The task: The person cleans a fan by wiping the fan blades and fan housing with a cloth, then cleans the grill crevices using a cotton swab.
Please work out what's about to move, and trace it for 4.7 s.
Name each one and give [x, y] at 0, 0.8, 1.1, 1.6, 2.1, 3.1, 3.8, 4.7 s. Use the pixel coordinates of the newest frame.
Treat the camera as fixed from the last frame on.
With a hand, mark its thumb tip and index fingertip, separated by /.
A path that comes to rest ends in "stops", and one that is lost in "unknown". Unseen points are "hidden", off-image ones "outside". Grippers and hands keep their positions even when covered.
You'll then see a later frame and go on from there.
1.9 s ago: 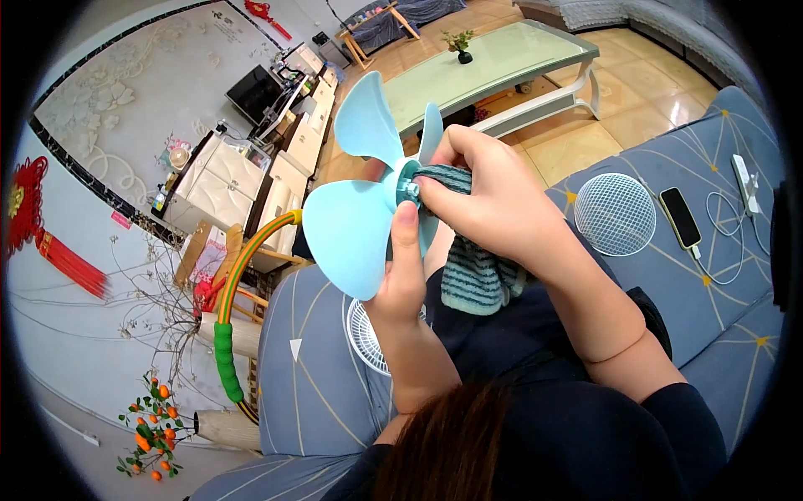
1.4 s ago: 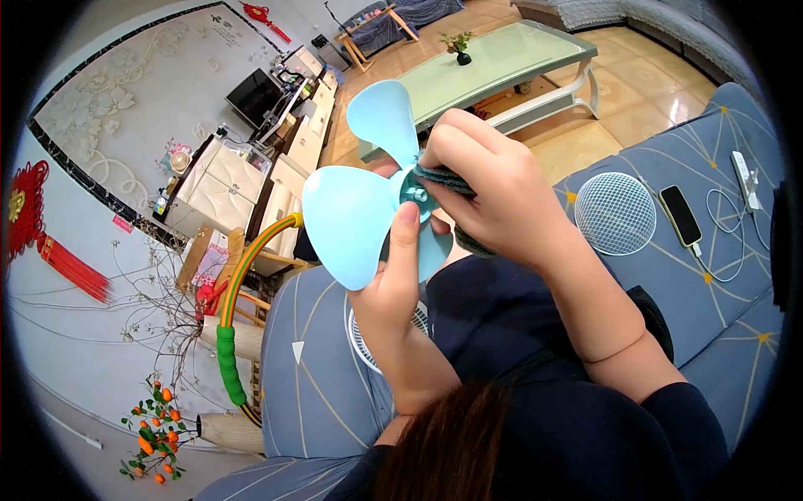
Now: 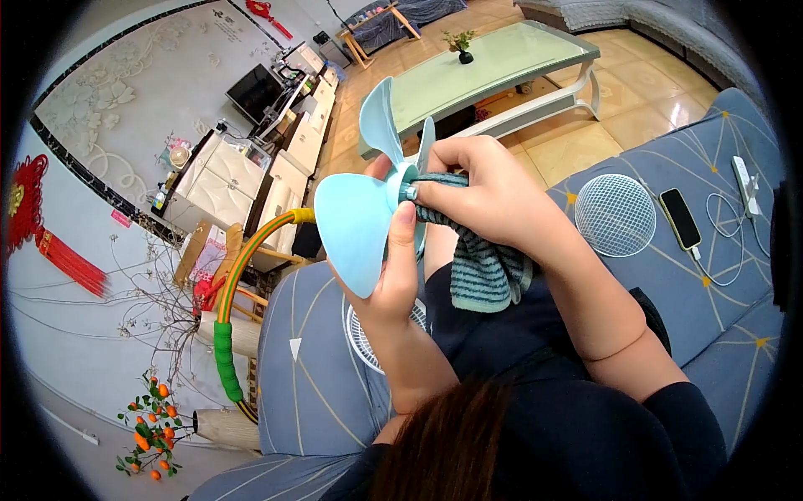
light blue fan blades: [400, 187] [404, 183] [409, 180] [410, 182] [382, 185] [407, 176] [429, 174] [431, 190]
green striped cloth: [481, 250] [481, 264] [482, 267] [505, 267] [515, 254] [546, 229] [505, 212] [488, 222]
left hand: [404, 201]/[367, 171] [374, 210]/[349, 162] [404, 219]/[365, 153] [387, 213]/[382, 154] [341, 203]/[377, 168] [387, 199]/[409, 167] [422, 194]/[407, 154] [435, 212]/[434, 183]
right hand: [419, 191]/[437, 193] [410, 200]/[430, 215] [413, 200]/[437, 219] [420, 191]/[427, 223] [431, 170]/[440, 208] [496, 124]/[493, 134] [468, 163]/[473, 144] [454, 187]/[453, 169]

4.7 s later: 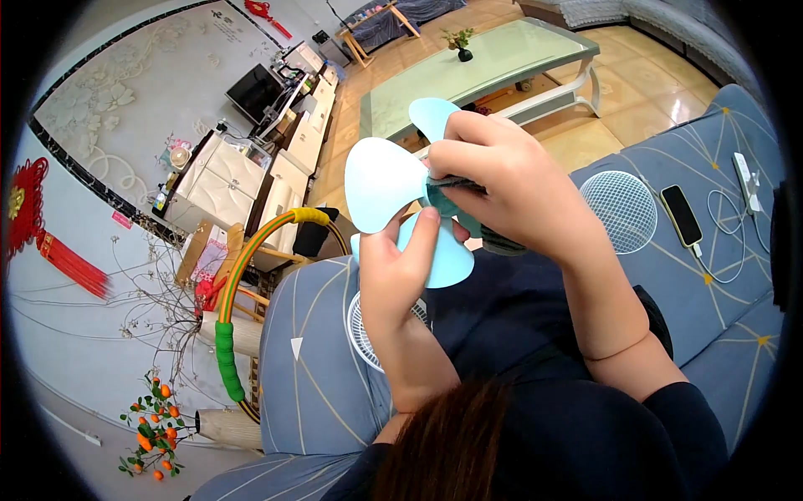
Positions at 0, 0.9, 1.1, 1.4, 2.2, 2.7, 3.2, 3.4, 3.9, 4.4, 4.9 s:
light blue fan blades: [429, 188] [420, 182] [418, 181] [416, 182] [411, 183] [407, 184] [403, 187] [408, 185] [412, 186] [417, 191] [414, 185]
green striped cloth: [487, 219] [491, 234] [491, 238] [476, 221] [470, 218] [477, 238] [488, 257] [485, 248] [471, 218] [474, 210] [476, 222]
left hand: [433, 210]/[432, 181] [425, 206]/[406, 171] [426, 207]/[409, 170] [422, 205]/[406, 168] [420, 206]/[395, 163] [415, 209]/[395, 173] [409, 213]/[359, 165] [416, 210]/[377, 166] [423, 210]/[394, 164] [429, 217]/[411, 173] [421, 210]/[392, 166]
right hand: [452, 185]/[450, 167] [442, 175]/[457, 165] [441, 179]/[453, 173] [437, 169]/[455, 158] [429, 171]/[441, 153] [428, 178]/[443, 173] [420, 198]/[440, 208] [427, 191]/[444, 196] [435, 175]/[445, 159] [437, 189]/[442, 177] [436, 174]/[451, 159]

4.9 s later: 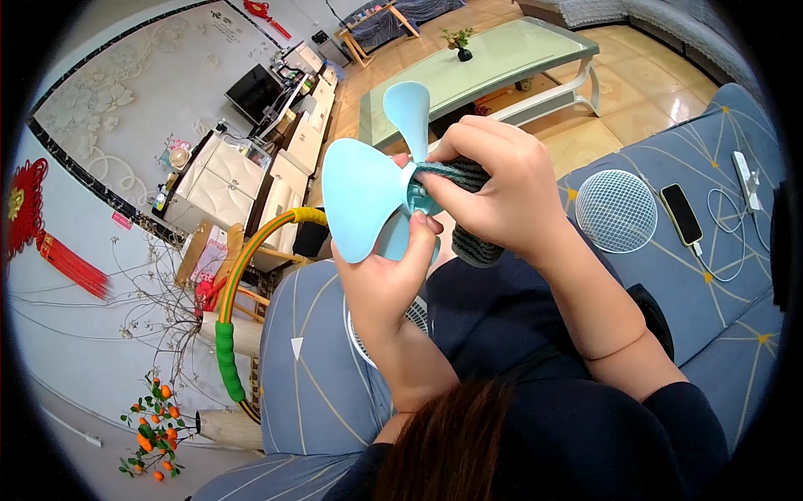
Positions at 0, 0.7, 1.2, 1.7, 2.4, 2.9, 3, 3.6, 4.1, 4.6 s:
green striped cloth: [474, 223] [477, 235] [485, 248] [493, 237] [482, 210] [491, 210] [495, 207] [477, 201] [471, 224] [469, 205]
left hand: [420, 212]/[391, 168] [414, 213]/[391, 176] [415, 210]/[373, 165] [423, 213]/[404, 173] [427, 212]/[399, 163] [427, 205]/[402, 161] [423, 206]/[397, 164] [426, 208]/[399, 161] [425, 203]/[404, 160] [438, 203]/[419, 179]
right hand: [435, 176]/[450, 161] [430, 177]/[446, 172] [432, 188]/[451, 193] [441, 179]/[456, 180] [445, 173]/[457, 155] [451, 165]/[458, 146] [458, 153]/[465, 131] [468, 160]/[449, 141] [441, 192]/[431, 175] [452, 171]/[434, 151]

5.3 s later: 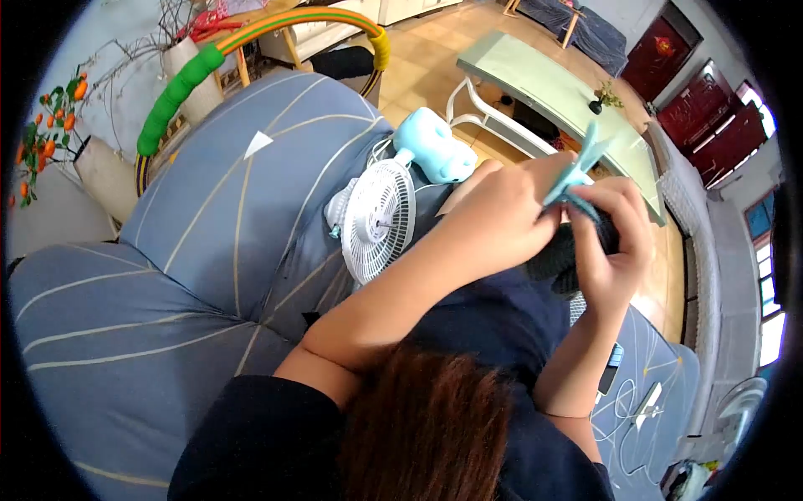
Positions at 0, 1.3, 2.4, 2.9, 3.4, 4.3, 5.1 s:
light blue fan blades: [572, 175] [277, 207] stops
green striped cloth: [565, 253] [436, 264] [458, 193] [540, 213] [592, 226] [576, 204] [562, 229]
dog-shaped blue fan body with white rear grill: [386, 204] [380, 207] [399, 123] [493, 140] [559, 186] [562, 181] [554, 179]
left hand: [553, 207]/[563, 180] [248, 177]/[245, 185] [342, 186]/[329, 155] [467, 150]/[466, 112] [531, 171]/[544, 176] [522, 136]/[534, 148] [537, 169]/[554, 138]
right hand: [577, 211]/[580, 194] [379, 226]/[395, 240] [425, 106]/[424, 132] [550, 106]/[539, 134] [600, 166]/[590, 182] [583, 172]/[577, 184] [587, 189]/[575, 201]

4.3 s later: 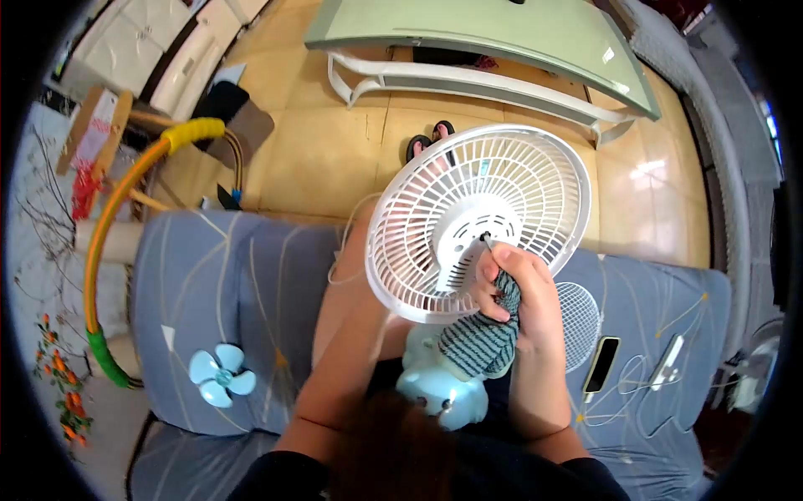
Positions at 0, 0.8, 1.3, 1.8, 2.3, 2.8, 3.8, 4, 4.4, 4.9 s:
green striped cloth: [483, 336] [501, 325] [544, 289] [512, 285] [521, 304] [536, 306] [525, 296] [518, 279] [489, 252] [482, 266]
dog-shaped blue fan body with white rear grill: [469, 263] [449, 295] [445, 300] [439, 308] [449, 312] [450, 303] [450, 293] [454, 294] [449, 283] [452, 282]
left hand: [392, 193]/[427, 176] [414, 287]/[426, 217] [399, 295]/[410, 219] [397, 310]/[414, 233] [403, 310]/[435, 237] [398, 297]/[421, 227] [411, 281]/[425, 208] [422, 285]/[438, 210] [435, 265]/[444, 200] [446, 249]/[456, 192]
right hand: [501, 246]/[489, 279] [516, 257]/[499, 285] [564, 278]/[579, 246] [512, 281]/[490, 261] [527, 302]/[506, 290] [565, 307]/[552, 295] [531, 281]/[530, 264] [522, 261]/[531, 248] [471, 232]/[479, 219] [467, 243]/[475, 232]

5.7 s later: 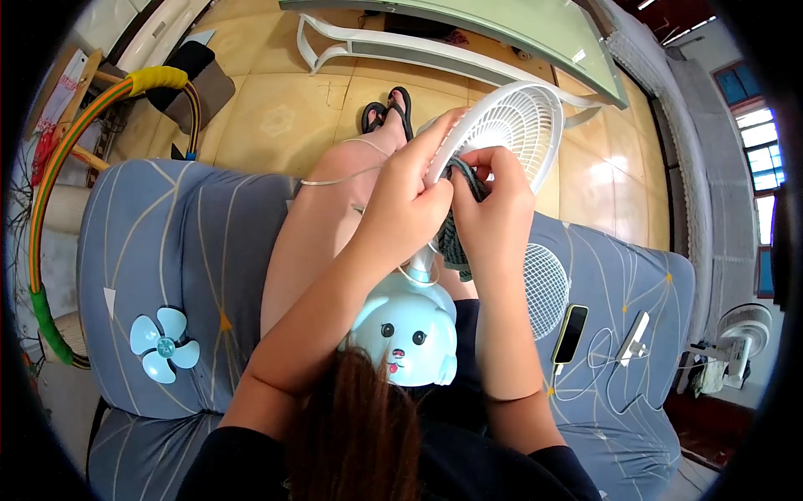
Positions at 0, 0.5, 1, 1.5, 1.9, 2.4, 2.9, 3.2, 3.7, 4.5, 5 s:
green striped cloth: [457, 219] [449, 242] [474, 245] [456, 242] [446, 240] [581, 312] [541, 341] stops
cotton swab: hidden hidden hidden hidden hidden hidden [569, 293] [570, 291] [549, 235] [464, 223] [459, 225]
left hand: [445, 180]/[463, 115] [436, 183]/[451, 114] [430, 182]/[443, 110] [427, 180]/[440, 107] [420, 180]/[429, 108] [411, 178]/[428, 111] [414, 179]/[431, 113] [422, 179]/[441, 115] [430, 188]/[444, 112] [432, 197]/[458, 119] [437, 201]/[465, 123]
right hand: [456, 175]/[470, 165] [440, 212]/[452, 207] [469, 215]/[480, 205] [438, 227]/[446, 217] [421, 231]/[428, 217] [561, 303]/[567, 292] [578, 295]/[582, 296] [567, 294]/[571, 294] [548, 247]/[551, 245] [474, 243]/[483, 238] [465, 241]/[474, 236]

